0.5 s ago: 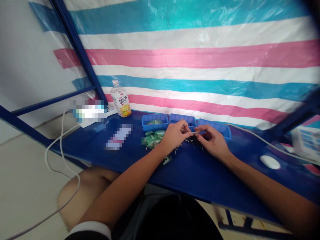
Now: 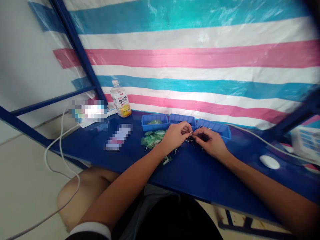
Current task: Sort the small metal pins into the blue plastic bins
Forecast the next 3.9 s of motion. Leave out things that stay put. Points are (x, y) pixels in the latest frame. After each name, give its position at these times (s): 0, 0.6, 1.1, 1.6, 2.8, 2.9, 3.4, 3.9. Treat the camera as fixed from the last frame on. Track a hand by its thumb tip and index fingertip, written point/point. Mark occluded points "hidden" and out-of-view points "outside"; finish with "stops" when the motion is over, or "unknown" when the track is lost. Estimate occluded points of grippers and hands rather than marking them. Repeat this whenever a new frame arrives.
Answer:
bunch of small metal pins: (193, 134) (195, 131) (193, 132) (194, 133) (198, 130) (199, 129) (207, 127) hidden
left hand: (190, 135)/(192, 132) (191, 132)/(197, 129) (191, 134)/(194, 132) (192, 136)/(191, 133) (191, 132)/(192, 124) stops
right hand: (194, 137)/(194, 135) (197, 134)/(196, 132) (194, 137)/(193, 134) (196, 135)/(193, 134) (198, 130)/(198, 135) (200, 129)/(199, 133) (208, 127)/(208, 125) (194, 142)/(190, 141)

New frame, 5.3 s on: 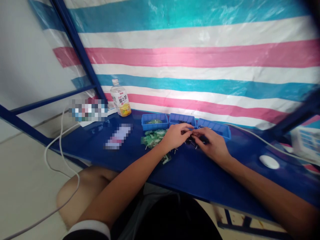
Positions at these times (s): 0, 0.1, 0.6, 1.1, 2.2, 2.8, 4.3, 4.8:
bunch of small metal pins: (193, 131) (192, 132) (193, 133) (192, 134) (193, 133) (192, 133) (195, 125) hidden
left hand: (191, 133)/(195, 130) (191, 132)/(194, 127) (192, 136)/(195, 128) (193, 136)/(194, 127) (189, 135)/(193, 131) (189, 135)/(194, 128) (190, 143)/(192, 138) (187, 139)/(190, 136)
right hand: (195, 137)/(192, 133) (195, 137)/(192, 133) (196, 136)/(192, 132) (195, 138)/(192, 135) (195, 137)/(194, 133) (194, 136)/(194, 134) (194, 125)/(194, 132) (192, 141)/(188, 137)

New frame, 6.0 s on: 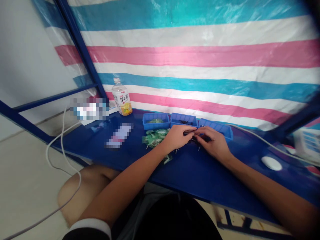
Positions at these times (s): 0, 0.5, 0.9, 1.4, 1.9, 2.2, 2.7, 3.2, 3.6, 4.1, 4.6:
bunch of small metal pins: (194, 133) (193, 134) (194, 132) (194, 133) (197, 130) (198, 125) hidden hidden hidden hidden hidden
bunch of small metal pins: hidden hidden hidden hidden hidden hidden hidden (189, 137) (194, 132) stops
left hand: (193, 134)/(198, 130) (190, 136)/(189, 131) (192, 134)/(190, 129) (191, 132)/(193, 124) (190, 141)/(192, 138) (189, 141)/(191, 136) (183, 131)/(191, 126) (187, 132)/(191, 127) (191, 133)/(195, 130) stops
right hand: (197, 136)/(194, 134) (195, 136)/(194, 130) (196, 135)/(195, 135) (195, 135)/(194, 137) (198, 130)/(197, 133) (198, 126)/(198, 133) (191, 142)/(185, 140) (192, 141)/(187, 140) (197, 136)/(195, 130) (195, 136)/(195, 130) (195, 135)/(196, 134)

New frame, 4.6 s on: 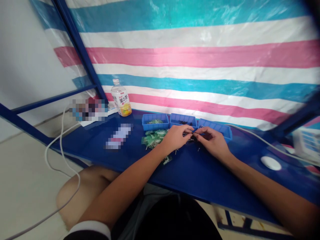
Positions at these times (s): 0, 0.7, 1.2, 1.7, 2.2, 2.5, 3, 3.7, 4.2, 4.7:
left hand: (191, 135)/(195, 131) (190, 136)/(195, 130) (193, 134)/(198, 132) (192, 134)/(195, 132) (191, 133)/(191, 130) (186, 128)/(191, 125) (181, 128)/(188, 124) (184, 127)/(189, 122) (187, 129)/(191, 125) (191, 133)/(196, 131)
right hand: (195, 135)/(196, 134) (194, 138)/(197, 136) (197, 135)/(196, 133) (194, 136)/(195, 135) (194, 135)/(193, 135) (195, 133)/(194, 134) (193, 134)/(192, 135) (187, 145)/(182, 142) (193, 138)/(192, 138) (196, 136)/(194, 136)

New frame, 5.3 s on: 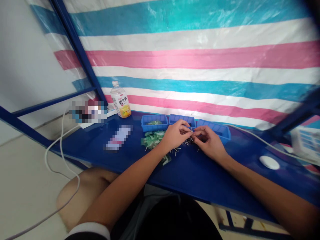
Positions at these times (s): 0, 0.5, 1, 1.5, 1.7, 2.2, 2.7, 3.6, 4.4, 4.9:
bunch of small metal pins: (192, 131) (190, 128) (194, 131) (195, 130) (195, 131) (199, 129) hidden hidden hidden hidden
left hand: (191, 134)/(191, 128) (190, 128)/(190, 126) (192, 133)/(195, 127) (194, 132)/(195, 130) (195, 133)/(195, 129) (190, 126)/(190, 123) (190, 126)/(190, 125) (191, 132)/(191, 130) (193, 134)/(191, 126) (192, 134)/(196, 132)
right hand: (192, 137)/(194, 132) (192, 137)/(192, 131) (193, 136)/(192, 134) (193, 137)/(190, 136) (194, 135)/(191, 137) (199, 130)/(199, 137) (193, 141)/(190, 138) (196, 136)/(193, 132) (196, 139)/(192, 129) (195, 135)/(195, 134)

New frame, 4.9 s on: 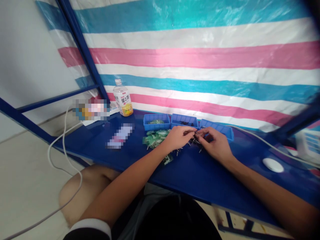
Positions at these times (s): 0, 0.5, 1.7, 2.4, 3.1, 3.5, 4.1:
bunch of small metal pins: (195, 133) (194, 133) (200, 126) (203, 124) (200, 129) (196, 131) (193, 135)
left hand: (194, 134)/(199, 132) (192, 133)/(189, 130) (196, 147)/(195, 138) (191, 139)/(195, 139) (190, 132)/(198, 125) (192, 137)/(198, 124) (190, 136)/(196, 120)
right hand: (197, 135)/(197, 134) (195, 137)/(195, 134) (200, 131)/(198, 133) (202, 129)/(200, 131) (200, 131)/(199, 136) (198, 135)/(195, 134) (196, 139)/(194, 138)

